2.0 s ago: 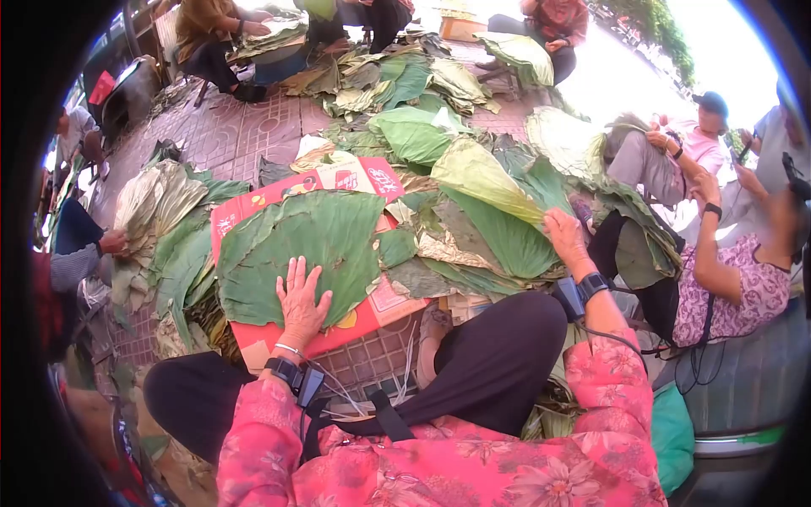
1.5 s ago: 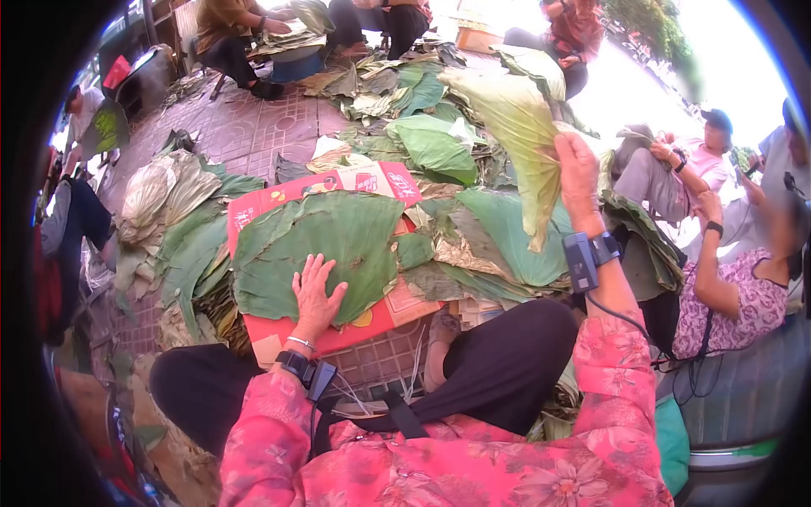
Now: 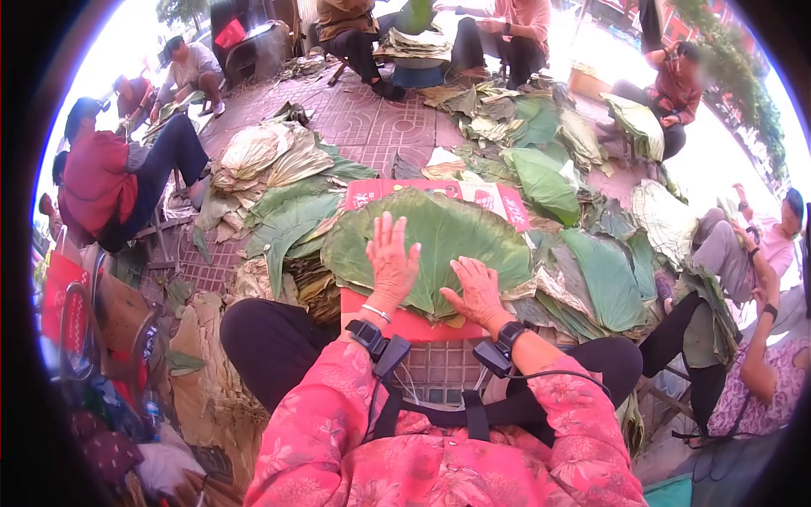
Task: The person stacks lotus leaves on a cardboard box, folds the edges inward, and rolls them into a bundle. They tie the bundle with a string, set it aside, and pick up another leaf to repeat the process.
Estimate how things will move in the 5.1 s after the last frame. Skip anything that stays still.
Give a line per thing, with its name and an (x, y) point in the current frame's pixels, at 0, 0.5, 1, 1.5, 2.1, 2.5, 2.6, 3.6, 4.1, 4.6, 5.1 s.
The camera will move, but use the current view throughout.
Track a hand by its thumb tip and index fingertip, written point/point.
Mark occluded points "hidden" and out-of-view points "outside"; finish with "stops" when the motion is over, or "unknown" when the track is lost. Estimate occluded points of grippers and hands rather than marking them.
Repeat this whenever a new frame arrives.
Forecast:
blue-green lotus leaf: (606, 276) (606, 276) (606, 276) (606, 276) (616, 260) (621, 257) (597, 260) (437, 245) (430, 248) (426, 246) (434, 246)
left hand: (416, 247)/(400, 217) (443, 266)/(434, 238) (442, 265)/(434, 237) unknown
right hand: (445, 292)/(455, 261) (447, 255)/(458, 229) (499, 239)/(507, 218) (614, 329)/(619, 302) (642, 266)/(645, 273) (639, 205)/(633, 218) (627, 203)/(617, 208) (453, 307)/(444, 296) (455, 314)/(450, 297) (447, 305)/(448, 278) (510, 264)/(511, 256)

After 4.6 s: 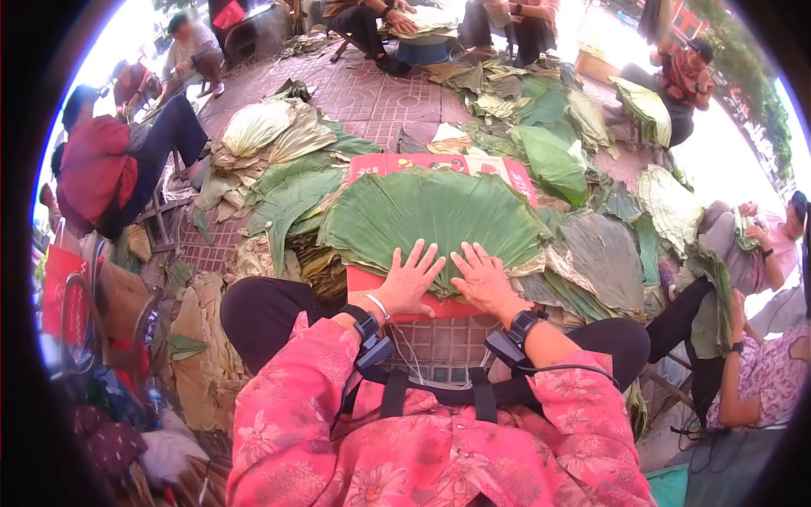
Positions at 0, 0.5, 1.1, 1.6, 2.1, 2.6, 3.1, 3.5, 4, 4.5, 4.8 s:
stack of lotus leaves: (433, 231) (439, 229) (442, 227) (442, 226) (442, 226) (438, 223) (416, 221) (413, 222) (416, 225) (420, 226) (425, 224)
left hand: (432, 302)/(441, 259) (442, 291)/(450, 268) (442, 277)/(446, 260) (443, 285)/(447, 261) (449, 285)/(448, 257) (451, 275)/(448, 258) (431, 208)/(437, 226) (437, 229)/(434, 224) stops
right hand: (454, 282)/(456, 254) (519, 241)/(520, 233) (497, 262)/(484, 263) (496, 263)/(484, 263) (500, 256)/(489, 260) (513, 232)/(516, 232) (462, 260)/(456, 240) (454, 262)/(455, 238) (486, 193)/(487, 186) (496, 227)/(522, 217) (514, 218)/(518, 232)

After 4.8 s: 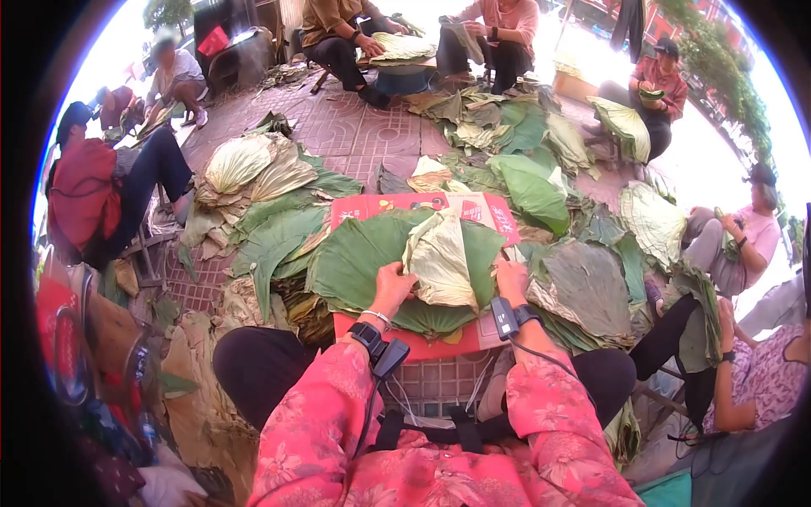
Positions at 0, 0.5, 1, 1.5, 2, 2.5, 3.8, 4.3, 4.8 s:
left hand: (416, 275)/(413, 272) (414, 276)/(413, 271) (448, 269)/(452, 263) (446, 292)/(449, 272) (447, 297)/(446, 273) (443, 285)/(446, 264) (423, 263)/(423, 255) stops
right hand: (497, 255)/(501, 269) (447, 261)/(455, 257) (431, 297)/(430, 275) (471, 311)/(475, 293) (454, 317)/(458, 300) (421, 260)/(431, 242) (419, 275)/(424, 253) stops

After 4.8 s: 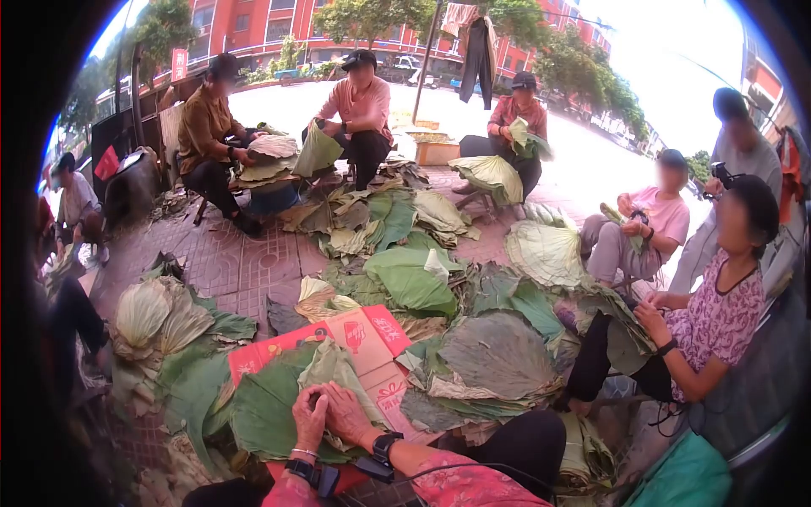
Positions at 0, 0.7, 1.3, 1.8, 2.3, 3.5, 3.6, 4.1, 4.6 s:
stack of lotus leaves: (304, 401) (308, 401) (313, 398) (309, 399) (307, 398) (295, 412) (296, 410) (293, 413) (303, 408)
left hand: (324, 398)/(321, 390) (324, 397)/(322, 389) (324, 397)/(322, 389) (324, 396)/(322, 388) (323, 398)/(321, 389) (256, 442)/(261, 444) (255, 441)/(259, 442) (235, 436)/(236, 437) (288, 422)/(276, 414)
right hand: (326, 411)/(322, 389) (324, 410)/(323, 388) (324, 409)/(324, 389) (324, 409)/(323, 388) (325, 409)/(323, 388) (314, 422)/(309, 398) (310, 427)/(307, 398) stops

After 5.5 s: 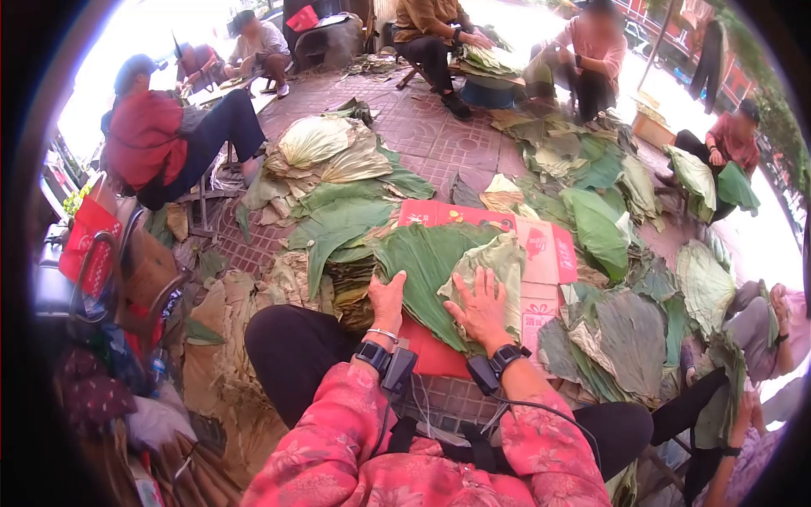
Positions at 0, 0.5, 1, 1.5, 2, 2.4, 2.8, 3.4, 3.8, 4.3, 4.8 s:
stack of lotus leaves: (454, 279) (448, 275) (484, 283) (481, 278) (483, 279) (485, 281) (483, 284) (482, 276) (484, 289) (480, 282) (482, 282)
left hand: (402, 274)/(390, 268) (407, 272)/(397, 265) (471, 315)/(470, 295) (465, 300)/(465, 292) (469, 297)/(469, 288) (466, 288)/(473, 278) (466, 288)/(471, 285) (471, 294)/(471, 282) (486, 308)/(483, 283) (466, 294)/(469, 284) (456, 290)/(452, 267)
right hand: (448, 305)/(459, 274) (447, 303)/(458, 274) (456, 318)/(456, 300) (459, 315)/(460, 303) (460, 310)/(461, 298) (468, 302)/(469, 294) (475, 297)/(475, 289) (480, 297)/(483, 281) (550, 268)/(550, 255) (474, 285)/(481, 267) (466, 299)/(468, 280)

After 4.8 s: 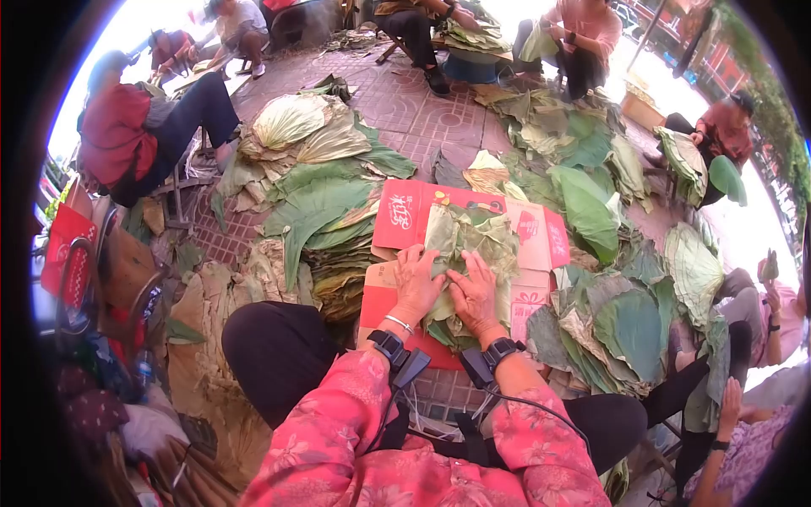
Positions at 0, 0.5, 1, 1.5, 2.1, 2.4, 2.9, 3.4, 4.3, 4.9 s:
stack of lotus leaves: (469, 269) (466, 268) (469, 270) (471, 276) (467, 269) (468, 272) (486, 268) (491, 280) (492, 271) (490, 279)
left hand: (441, 277)/(437, 253) (414, 242)/(411, 240) (442, 290)/(418, 259) (432, 284)/(421, 262) (438, 290)/(422, 269) (439, 288)/(421, 268) (484, 289)/(476, 273) (501, 292)/(505, 271) (497, 302)/(500, 281) (490, 302)/(488, 266)
right hand: (453, 287)/(454, 268) (450, 283)/(455, 263) (456, 280)/(460, 261) (412, 296)/(419, 265) (450, 263)/(468, 237) (442, 282)/(459, 257) (489, 272)/(480, 260) (504, 268)/(491, 266) (508, 284)/(518, 275) (503, 281)/(511, 283)

